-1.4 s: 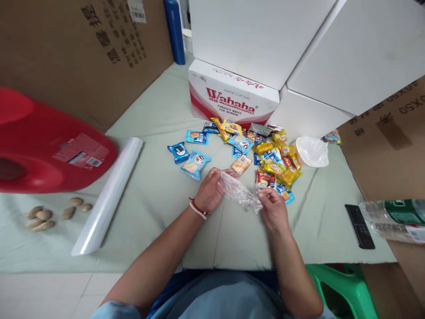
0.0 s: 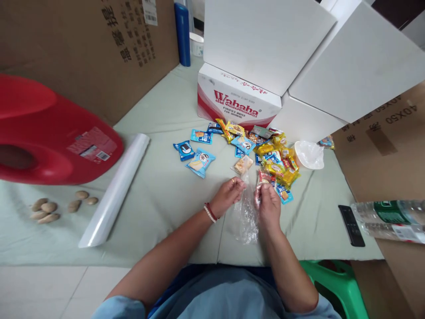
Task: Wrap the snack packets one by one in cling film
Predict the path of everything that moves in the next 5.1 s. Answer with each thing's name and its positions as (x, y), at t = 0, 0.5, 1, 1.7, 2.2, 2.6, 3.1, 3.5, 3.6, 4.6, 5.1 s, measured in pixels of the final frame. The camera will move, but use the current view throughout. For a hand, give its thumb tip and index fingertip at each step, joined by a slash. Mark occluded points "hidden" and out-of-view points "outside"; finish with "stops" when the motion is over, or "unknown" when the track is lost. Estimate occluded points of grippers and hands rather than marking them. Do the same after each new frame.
clear cling film sheet: (246, 213) (252, 201) (258, 192) (255, 218) (235, 220) (249, 216) (256, 212) (251, 225) (248, 224) (229, 227) (229, 227)
left hand: (244, 182)/(242, 189) (234, 174)/(229, 182) (225, 164)/(223, 173) (236, 191)/(229, 200) (193, 203)/(187, 203) (206, 228)/(205, 213) (233, 208)/(224, 209) (199, 251)/(182, 237) (189, 254)/(175, 248) (216, 199)/(210, 181) (203, 208)/(203, 195)
right hand: (265, 184)/(258, 192) (278, 180)/(272, 186) (285, 185)/(283, 189) (285, 188)/(280, 194) (265, 198)/(264, 204) (270, 189)/(269, 194) (274, 191)/(271, 195) (268, 192)/(265, 195) (264, 194)/(261, 198) (292, 191)/(286, 185) (280, 175)/(277, 171)

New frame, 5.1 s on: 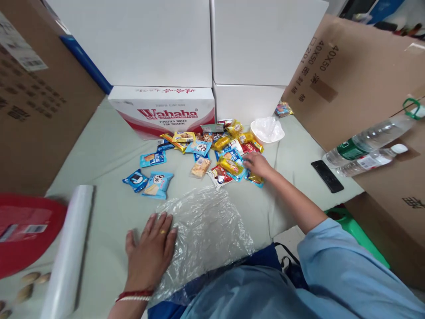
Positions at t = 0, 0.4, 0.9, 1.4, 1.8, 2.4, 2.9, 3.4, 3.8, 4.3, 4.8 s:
red snack packet: (256, 146) (248, 148) (249, 156) (208, 216) stops
brown cocoa snack packet: (211, 137) (211, 137) (211, 137) (211, 137) (211, 137) (211, 137) (211, 137) (211, 137) (212, 137) (193, 200) (198, 237)
pale green snack packet: (212, 128) (212, 128) (212, 128) (212, 128) (212, 128) (210, 129) (212, 149) stops
left hand: (172, 229)/(173, 215) (182, 224)/(179, 209) (183, 224)/(180, 207) (172, 228)/(172, 211) (173, 228)/(172, 211) (172, 228)/(172, 211) (172, 228)/(173, 210) (172, 228)/(172, 211) (174, 228)/(173, 211) stops
right hand: (246, 161)/(244, 157) (246, 152)/(251, 147) (250, 164)/(248, 152) (216, 204)/(212, 193) (227, 148)/(226, 149) (227, 129)/(226, 121) (231, 140)/(225, 136) (226, 130)/(223, 125) (219, 141)/(217, 134) (202, 195)/(190, 178) (212, 224)/(198, 215)

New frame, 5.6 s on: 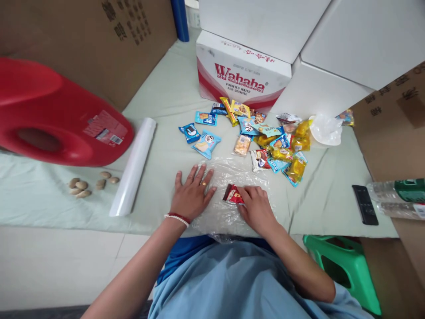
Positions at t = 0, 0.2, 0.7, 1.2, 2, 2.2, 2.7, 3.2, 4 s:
clear cling film sheet: (231, 202) (231, 202) (231, 202) (242, 195) (234, 190) (229, 185) (230, 188) (225, 175) (219, 189)
red snack packet: (235, 196) (242, 191) (233, 192) (233, 192) (233, 191) (230, 189) (231, 187) (226, 188) (219, 190)
brown cocoa snack packet: (229, 193) (235, 189) (222, 193) (222, 193) (222, 192) (219, 189) hidden hidden hidden
left hand: (214, 187)/(214, 170) (214, 187)/(214, 170) (205, 191)/(206, 173) (210, 246)/(216, 215) (208, 206)/(210, 210) (195, 187)/(194, 190) (231, 210)/(241, 202) (234, 191)/(240, 187) (207, 182)/(211, 186)
right hand: (239, 205)/(235, 188) (246, 199)/(241, 183) (251, 214)/(248, 188) (269, 215)/(263, 212) (260, 177)/(261, 181) (259, 175)/(260, 180) (233, 169)/(225, 157) (232, 171)/(233, 173) (228, 192)/(218, 180)

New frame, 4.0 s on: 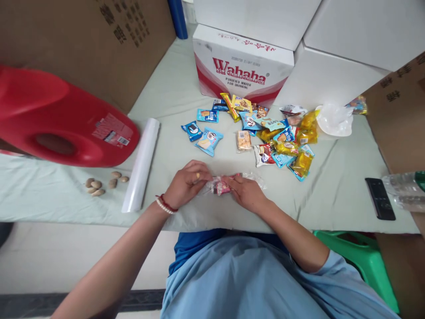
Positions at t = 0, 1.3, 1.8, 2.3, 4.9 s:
clear cling film sheet: (222, 185) (226, 183) (234, 189) (235, 184) hidden
red snack packet: (223, 186) (226, 183) (231, 188) (231, 183) hidden
left hand: (210, 179)/(214, 182) (217, 202)/(219, 182) (225, 196)/(232, 181) (237, 182)/(230, 178) unknown
right hand: (232, 188)/(221, 176) (237, 190)/(227, 176) (241, 194)/(231, 183) (254, 195)/(252, 176) (343, 127)/(345, 130)

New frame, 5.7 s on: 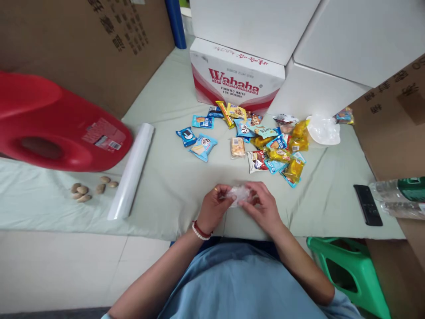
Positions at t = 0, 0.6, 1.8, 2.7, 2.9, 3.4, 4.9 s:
crumpled cling film sheet: (238, 195) (252, 198) (233, 192) (201, 203) (198, 217) (243, 210) (254, 221)
left hand: (237, 197)/(231, 192) (236, 194)/(232, 195) (240, 186)/(236, 194) (210, 209)/(205, 203) (205, 216)/(201, 213) unknown
right hand: (244, 200)/(247, 186) (277, 192)/(276, 191) (237, 222)/(244, 197) (351, 115)/(347, 117) (322, 124)/(321, 132) (250, 207)/(244, 203) (265, 201)/(260, 198)

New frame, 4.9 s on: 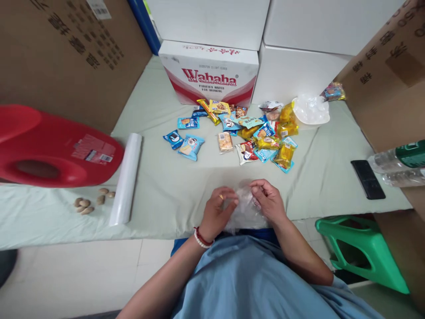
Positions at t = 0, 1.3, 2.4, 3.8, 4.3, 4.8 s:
crumpled cling film sheet: (244, 209) (238, 197) (222, 196) (227, 200) (230, 194) (230, 194)
left hand: (235, 198)/(233, 193) (217, 185)/(219, 199) (232, 172)/(232, 173) (209, 198)/(211, 182) (208, 180)/(210, 165) (208, 180)/(211, 165)
right hand: (252, 189)/(250, 186) (245, 163)/(249, 166) (258, 188)/(252, 183) (239, 171)/(240, 173) (252, 124)/(250, 124) (243, 125)/(238, 120)

